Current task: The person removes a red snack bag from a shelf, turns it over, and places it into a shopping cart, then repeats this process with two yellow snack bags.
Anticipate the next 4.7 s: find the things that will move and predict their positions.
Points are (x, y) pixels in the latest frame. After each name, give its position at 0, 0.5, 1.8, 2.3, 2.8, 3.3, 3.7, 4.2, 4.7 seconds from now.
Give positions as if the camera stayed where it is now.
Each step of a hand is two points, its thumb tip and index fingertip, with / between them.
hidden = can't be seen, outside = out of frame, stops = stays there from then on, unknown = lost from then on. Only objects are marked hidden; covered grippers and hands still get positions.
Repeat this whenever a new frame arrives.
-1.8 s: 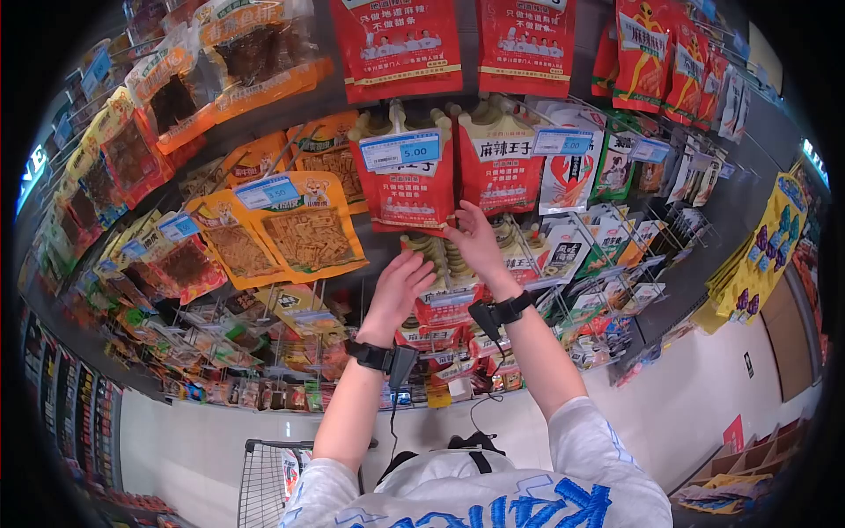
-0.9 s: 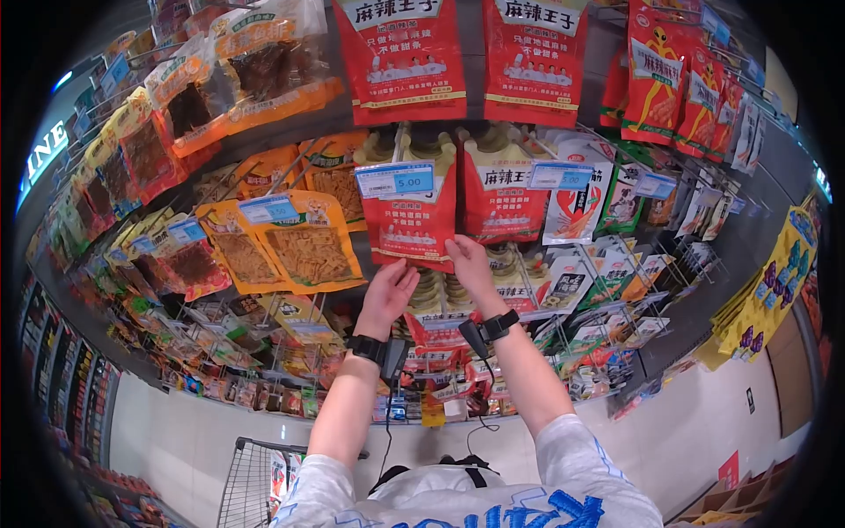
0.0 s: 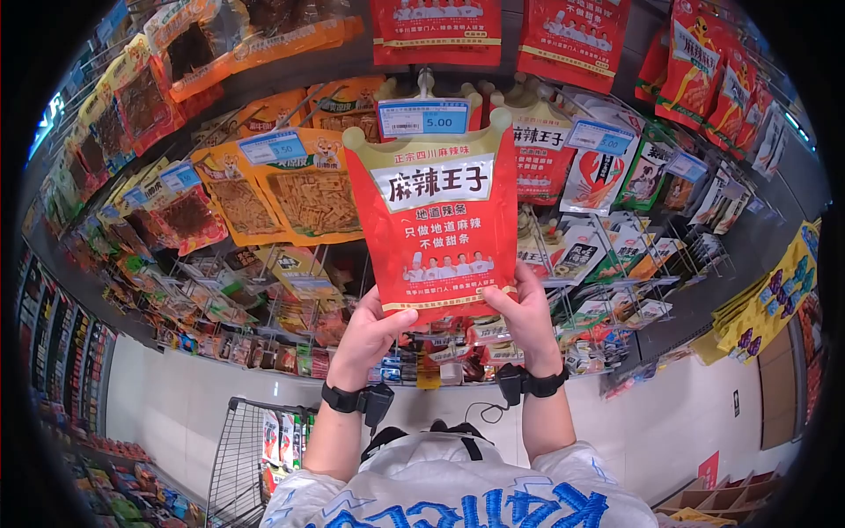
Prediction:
red crown-topped snack bag: (436, 218) (430, 251) (448, 276) (489, 308) (456, 286) (454, 284) (463, 279) (431, 291) (440, 291)
left hand: (413, 313)/(414, 282) (408, 339)/(413, 317) (452, 346)/(430, 298) (434, 350)/(463, 319) (396, 331)/(415, 321) (385, 324)/(395, 314) (428, 340)/(418, 321) (430, 385)/(427, 319) (402, 342)/(423, 321)
right hand: (488, 286)/(491, 258) (482, 329)/(484, 296) (477, 372)/(468, 312) (466, 355)/(471, 318) (485, 340)/(491, 326) (488, 338)/(491, 310) (484, 343)/(484, 317) (466, 384)/(459, 333) (487, 359)/(487, 331)

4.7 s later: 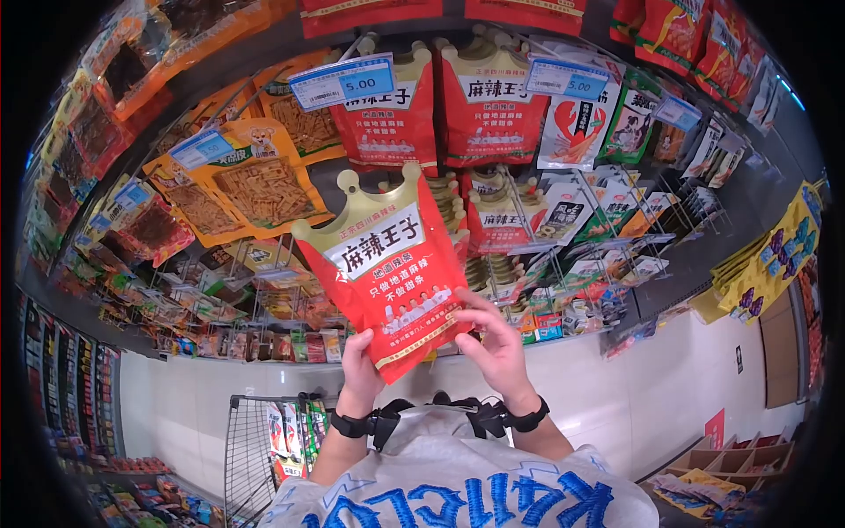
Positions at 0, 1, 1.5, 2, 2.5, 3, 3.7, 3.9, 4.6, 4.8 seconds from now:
red crown-topped snack bag: (393, 275) (421, 342) (412, 304) (429, 329) (413, 313) (349, 345) (229, 442) (221, 451) (257, 479) (270, 480)
left hand: (366, 331)/(390, 304) (387, 338)/(379, 315) (382, 345)/(377, 327) (398, 343)/(395, 318) (334, 316)/(382, 314) (275, 356)/(317, 348) (210, 466)/(205, 456) (195, 474)/(194, 457) (261, 500)/(262, 502) (269, 500)/(266, 504)
right hand: (459, 343)/(456, 313) (453, 325)/(456, 304) (456, 329)/(454, 309) (474, 338)/(463, 320) (475, 313)/(454, 312) (399, 309)/(369, 331) (211, 419)/(215, 398) (199, 424)/(199, 419) (246, 465)/(248, 464) (269, 468)/(271, 467)

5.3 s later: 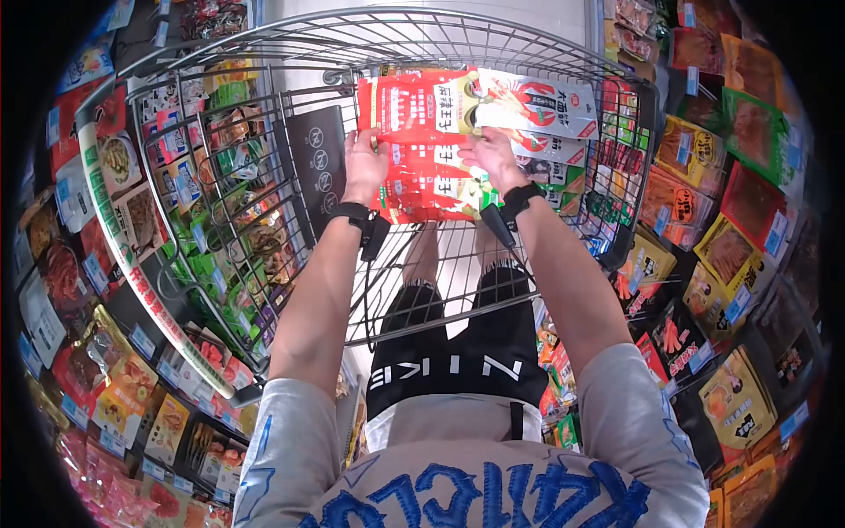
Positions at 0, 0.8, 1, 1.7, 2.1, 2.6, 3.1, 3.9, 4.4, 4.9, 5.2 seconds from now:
left hand: (385, 145)/(377, 130) (394, 171)/(395, 136) (396, 171)/(392, 135) (411, 199)/(415, 149) (414, 172)/(405, 145) (407, 192)/(396, 167) (478, 340)/(475, 300) (619, 507)/(634, 496) outside outside outside
right hand: (469, 136)/(466, 134) (470, 159)/(475, 161) (471, 152)/(473, 152) (471, 182)/(470, 184) (472, 180)/(469, 180) (512, 199)/(508, 198) (586, 363)/(581, 344) (631, 492)/(637, 481) outside outside outside

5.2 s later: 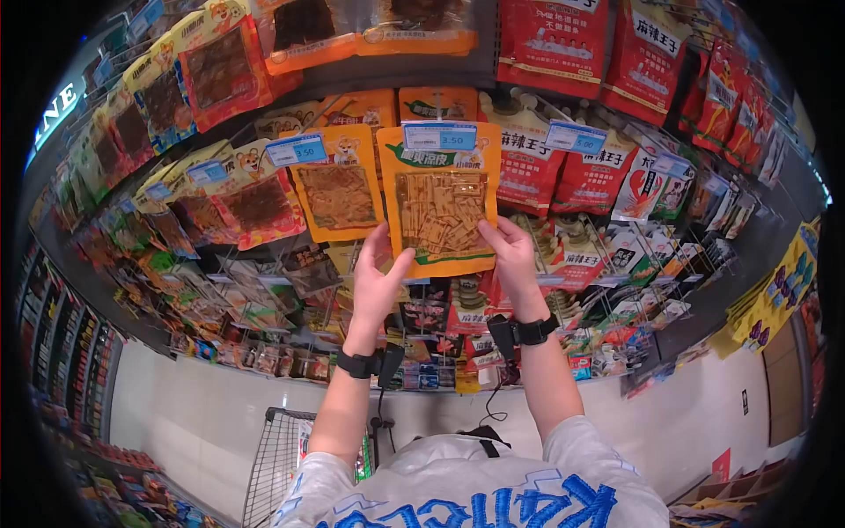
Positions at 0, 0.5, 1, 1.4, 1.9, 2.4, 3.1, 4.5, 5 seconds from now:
yellow snack bag with green label: (440, 202) (439, 218) (431, 296) (440, 328) (443, 315) (426, 315) (433, 318) stops
left hand: (408, 251)/(389, 225) (410, 268)/(411, 248) (416, 321)/(420, 313) (425, 354)/(425, 340) (435, 367)/(420, 343) (406, 349)/(406, 334) (411, 344)/(405, 328) (406, 354)/(409, 332) (412, 343)/(411, 328)
right hand: (485, 224)/(478, 218) (489, 240)/(480, 231) (479, 317)/(471, 309) (463, 354)/(458, 343) (464, 356)/(456, 343) (454, 367)/(442, 344) (464, 343)/(457, 334) (469, 338)/(463, 325) (471, 337)/(465, 326)

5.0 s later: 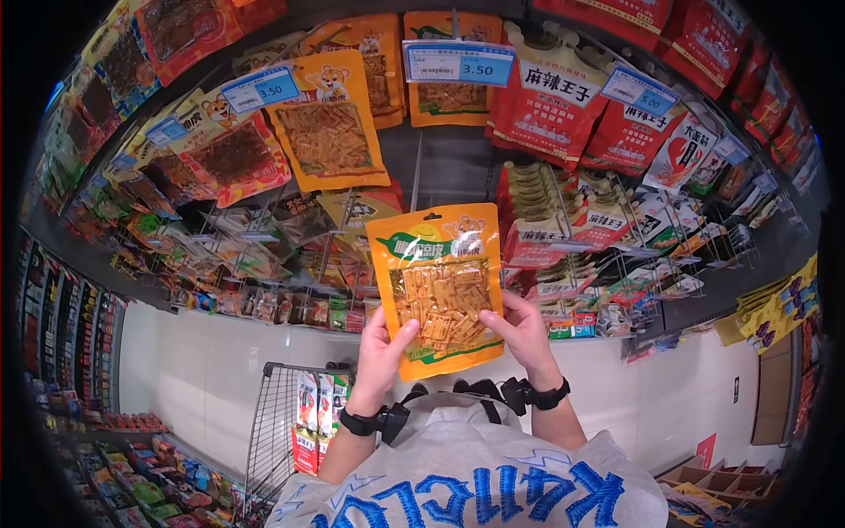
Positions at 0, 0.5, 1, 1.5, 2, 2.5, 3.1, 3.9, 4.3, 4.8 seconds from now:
yellow snack bag with green label: (440, 292) (455, 334) (458, 303) (484, 324) (469, 302) (393, 361) (268, 414) (249, 474) (311, 456) (344, 412)
left hand: (414, 321)/(413, 300) (423, 339)/(420, 319) (431, 330)/(425, 307) (424, 307)/(454, 309) (416, 323)/(452, 319) (334, 393)/(374, 395) (262, 476)/(251, 466) (251, 507)/(247, 500) (298, 479)/(297, 475) (332, 436)/(332, 435)
right hand: (484, 316)/(478, 301) (486, 332)/(485, 311) (498, 319)/(507, 291) (538, 300)/(519, 302) (535, 298)/(510, 308) (439, 345)/(426, 348) (279, 432)/(274, 420) (232, 435)/(231, 420) (307, 436)/(309, 435) (342, 391)/(343, 389)

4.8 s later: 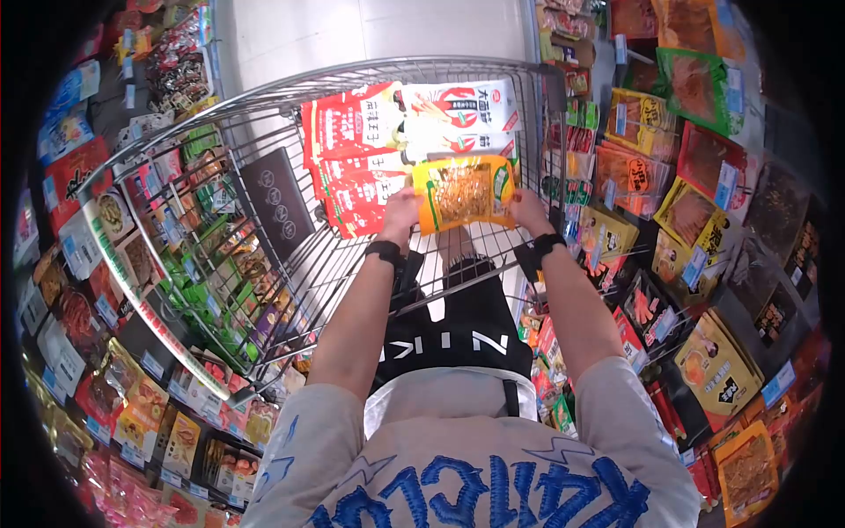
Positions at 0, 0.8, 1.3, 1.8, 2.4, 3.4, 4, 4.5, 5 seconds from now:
yellow snack bag with green label: (726, 472) (726, 472) (726, 472) (726, 472) (726, 472) (730, 477) (732, 469) (706, 502) (684, 524)
left hand: (423, 198)/(422, 191) (420, 201)/(421, 195) (377, 279)/(387, 251) (511, 437)/(526, 413) (620, 487)/(625, 476) (714, 488)/(722, 476) (726, 469)/(734, 460) (701, 516)/(710, 508) outside/(688, 522)
right hand: (508, 201)/(508, 195) (509, 204)/(518, 192) (490, 278)/(493, 258) (565, 416)/(566, 396) (619, 480)/(627, 469) (712, 476)/(715, 471) (707, 475)/(712, 470) (686, 512)/(695, 503) outside/(674, 525)

